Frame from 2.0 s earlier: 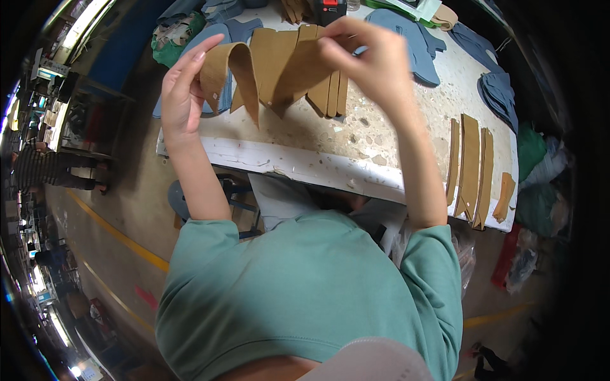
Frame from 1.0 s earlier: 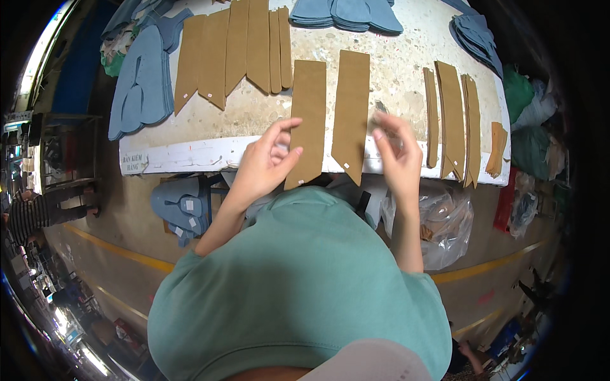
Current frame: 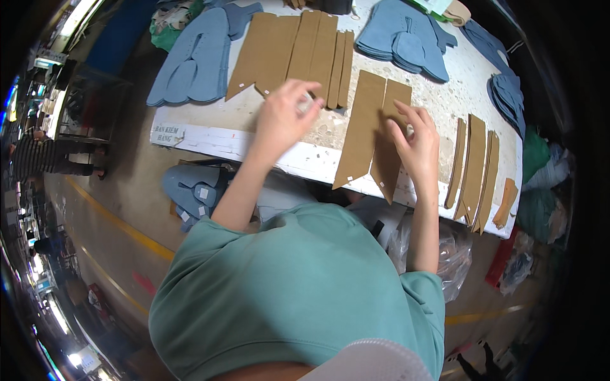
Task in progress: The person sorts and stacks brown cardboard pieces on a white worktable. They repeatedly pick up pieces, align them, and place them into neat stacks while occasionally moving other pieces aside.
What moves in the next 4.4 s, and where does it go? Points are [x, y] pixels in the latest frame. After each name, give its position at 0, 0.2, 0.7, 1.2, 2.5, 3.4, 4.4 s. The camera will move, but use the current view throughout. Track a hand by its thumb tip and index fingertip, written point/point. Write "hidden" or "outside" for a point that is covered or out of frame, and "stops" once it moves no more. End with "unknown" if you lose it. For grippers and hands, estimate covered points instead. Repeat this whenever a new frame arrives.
wide brown pointed piece: [389, 138] [396, 128] stops
medium brown pointed strip: [304, 50] [304, 50] [293, 48] [281, 113] [303, 124] [415, 146] [411, 170]
medium brown pointed strip: [323, 55] [323, 55] [320, 44] [303, 114] [423, 135] [430, 152] [439, 116]
left hand: [319, 106]/[316, 91] [298, 88]/[293, 75] [266, 85]/[265, 81] [269, 122]/[261, 116] [312, 108]/[321, 83] [399, 177]/[406, 150] [333, 113]/[332, 101]
right hand: [392, 123]/[395, 104] [337, 88]/[338, 85] [316, 86]/[318, 82] [312, 132]/[324, 97] [428, 129]/[424, 100] [431, 178]/[436, 154] [389, 120]/[391, 102]

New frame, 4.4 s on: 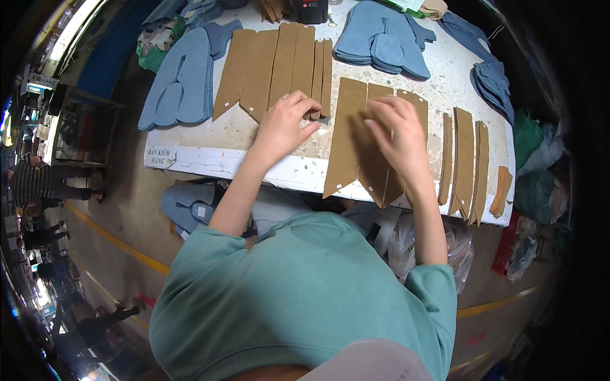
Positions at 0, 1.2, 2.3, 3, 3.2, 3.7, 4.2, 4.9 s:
narrow brown strip: [317, 74] [354, 102] [353, 137] [353, 141] [355, 139] [473, 119] [445, 151] [452, 155]
narrow brown strip: [327, 76] [382, 129] [356, 137] [363, 140] [366, 141] [477, 118] [448, 152] [454, 156]
left hand: [317, 124]/[316, 111] [360, 129]/[360, 122] [360, 98]/[354, 93] [365, 89]/[364, 89] [374, 82]/[376, 91] [450, 139]/[446, 157] [447, 192]/[446, 208] [348, 141]/[353, 126]
right hand: [372, 125]/[373, 106] [395, 138]/[392, 131] [366, 109]/[370, 106] [373, 95]/[373, 86] [378, 92]/[378, 88] [504, 98]/[500, 90] [449, 109]/[450, 104] [439, 177]/[454, 161]

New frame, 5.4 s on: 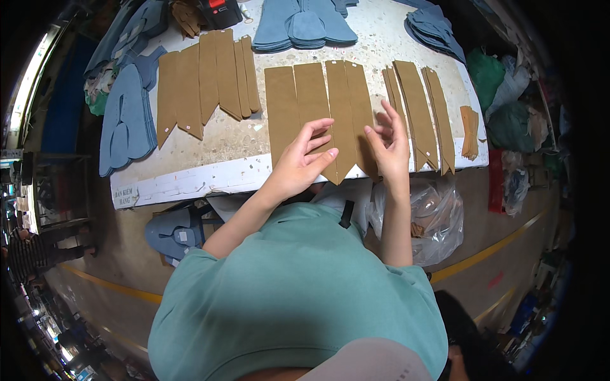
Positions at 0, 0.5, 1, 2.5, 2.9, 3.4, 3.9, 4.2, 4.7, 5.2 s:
wide brown pointed piece: [282, 119] [282, 119] [282, 119] [282, 119] [282, 119] [282, 119] [282, 119] [285, 125] [278, 151] [280, 150]
wide brown pointed piece: [313, 107] [313, 107] [313, 107] [313, 107] [313, 107] [313, 107] [313, 107] [316, 119] [284, 132] [290, 140]
medium brown pointed strip: [340, 116] [334, 123] [335, 119] [439, 119] [439, 119] stops
medium brown pointed strip: [360, 114] [342, 114] [341, 115] [443, 119] [441, 118] stops
left hand: [336, 152]/[331, 123] [328, 152]/[327, 131] [327, 153]/[325, 130] [315, 156]/[321, 145] [314, 155]/[320, 146] [273, 139]/[280, 126] [258, 149]/[256, 128] [287, 157]/[285, 136] [280, 165]/[287, 151] [287, 167]/[292, 152]
right hand: [366, 129]/[378, 104] [348, 131]/[347, 109] [354, 134]/[355, 109] [447, 120]/[444, 102] [445, 116]/[444, 100] [440, 142]/[455, 125] [335, 120]/[341, 91] [326, 137]/[327, 110] [299, 152]/[298, 121] [314, 150]/[311, 127]

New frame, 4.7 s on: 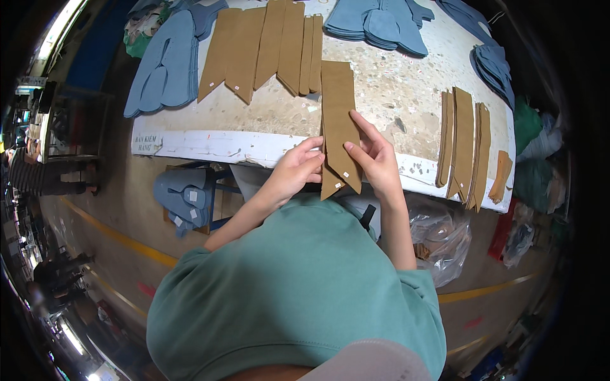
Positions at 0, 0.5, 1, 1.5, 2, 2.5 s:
wide brown pointed piece: [326, 138] [328, 138] [435, 124] [456, 141] stops
wide brown pointed piece: [339, 122] [342, 131] [439, 123] [460, 140] stops
left hand: [323, 153]/[331, 141] [329, 157]/[337, 143] [364, 181]/[374, 177] [363, 179]/[370, 177] [351, 169]/[361, 165] [240, 84]/[239, 78]
right hand: [346, 146]/[350, 115] [360, 148]/[362, 124] [448, 134]/[441, 112] [466, 153]/[474, 136] [472, 168]/[489, 157] [488, 152]/[499, 142]

